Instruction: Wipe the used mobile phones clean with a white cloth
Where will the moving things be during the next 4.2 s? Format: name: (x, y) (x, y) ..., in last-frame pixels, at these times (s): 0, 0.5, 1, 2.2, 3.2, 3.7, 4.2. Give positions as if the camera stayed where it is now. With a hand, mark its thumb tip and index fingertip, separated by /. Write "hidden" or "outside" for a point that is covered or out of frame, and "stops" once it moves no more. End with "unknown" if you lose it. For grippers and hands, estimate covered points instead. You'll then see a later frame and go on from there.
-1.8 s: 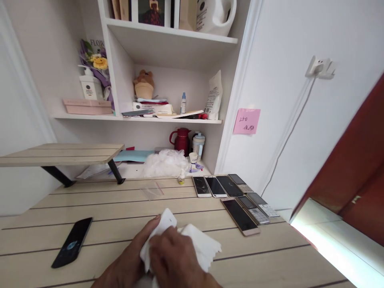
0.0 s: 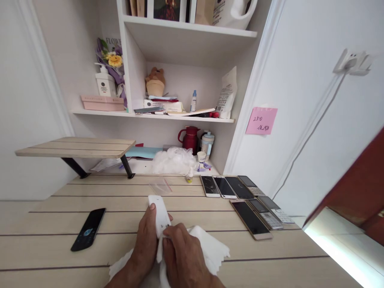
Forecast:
white mobile phone: (160, 217) (161, 218) (161, 217) (159, 231) (164, 239) (167, 243) hidden
white cloth: (208, 249) (210, 249) (210, 248) (212, 246) (182, 251) (182, 252) (214, 246)
left hand: (156, 206)/(167, 214) (159, 209)/(164, 214) (159, 207)/(165, 215) (162, 210)/(172, 229) (172, 221)/(175, 248) (175, 222)/(175, 244) unknown
right hand: (171, 237)/(165, 235) (172, 238)/(166, 236) (170, 240)/(166, 237) (177, 232)/(174, 229) (189, 211)/(185, 217) (188, 213)/(184, 216) (179, 230)/(174, 225)

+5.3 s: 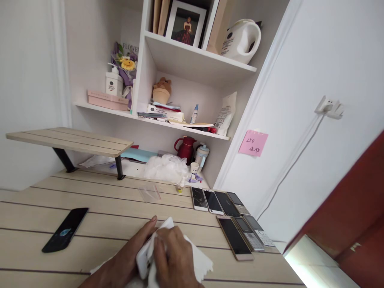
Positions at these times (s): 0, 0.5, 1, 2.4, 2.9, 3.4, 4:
white mobile phone: (149, 249) (152, 246) hidden hidden hidden (160, 236) (159, 235)
white cloth: (198, 261) (165, 270) (199, 260) (171, 243) (168, 246) (168, 253) (166, 250)
right hand: (157, 247)/(150, 244) (166, 237)/(163, 233) (162, 242)/(159, 238) (180, 218)/(175, 220) (176, 219)/(171, 225) stops

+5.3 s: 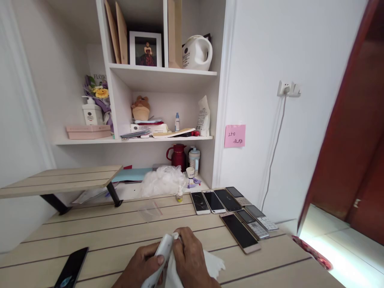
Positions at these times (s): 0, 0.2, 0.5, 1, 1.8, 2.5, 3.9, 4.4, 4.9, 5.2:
white mobile phone: (158, 260) (158, 261) (159, 262) (153, 268) (153, 270) (153, 272) (153, 256) (151, 256) (145, 249) (142, 250)
white cloth: (174, 273) (208, 264) (210, 264) (207, 264) (208, 267) (207, 268) (206, 271) (205, 274) (201, 277) (201, 276)
left hand: (165, 258)/(170, 266) (166, 260)/(171, 261) (167, 261)/(174, 263) (159, 246)/(163, 260) unknown
right hand: (179, 242)/(173, 242) (177, 244)/(170, 241) (177, 246)/(169, 242) (169, 256)/(160, 253) (168, 259)/(159, 256) (166, 259)/(157, 256) (167, 252)/(170, 265) (168, 251)/(167, 259) (161, 264)/(163, 272) (162, 263)/(161, 269)

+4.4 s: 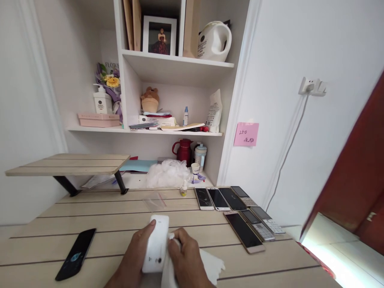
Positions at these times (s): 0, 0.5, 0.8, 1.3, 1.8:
white mobile phone: (156, 243) (150, 236) (147, 237) (148, 234) (150, 234)
left hand: (158, 222)/(157, 237) (150, 220)/(154, 225) (145, 218)/(150, 219) (153, 221)/(147, 220) (155, 222)/(150, 224)
right hand: (172, 240)/(170, 248) (165, 252)/(167, 260) (165, 251)/(164, 257) (167, 246)/(165, 247) (170, 243)/(166, 244)

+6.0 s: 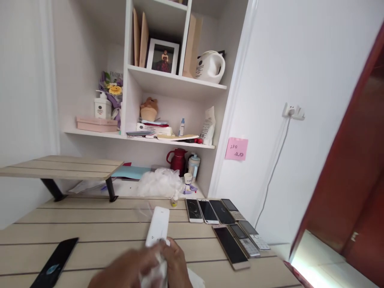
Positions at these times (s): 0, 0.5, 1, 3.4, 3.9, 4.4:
white mobile phone: (158, 228) (154, 232) (154, 230) (148, 237) stops

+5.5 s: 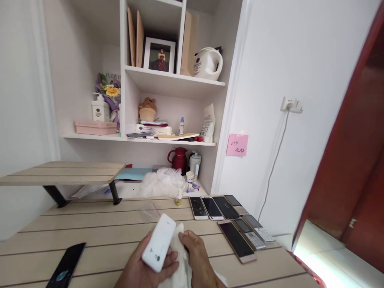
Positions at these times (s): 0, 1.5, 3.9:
white cloth: (179, 264) (170, 265) hidden
left hand: (157, 236)/(167, 240) (153, 232)/(162, 236) (152, 234)/(155, 255)
right hand: (180, 232)/(183, 246) (178, 238)/(174, 244) unknown

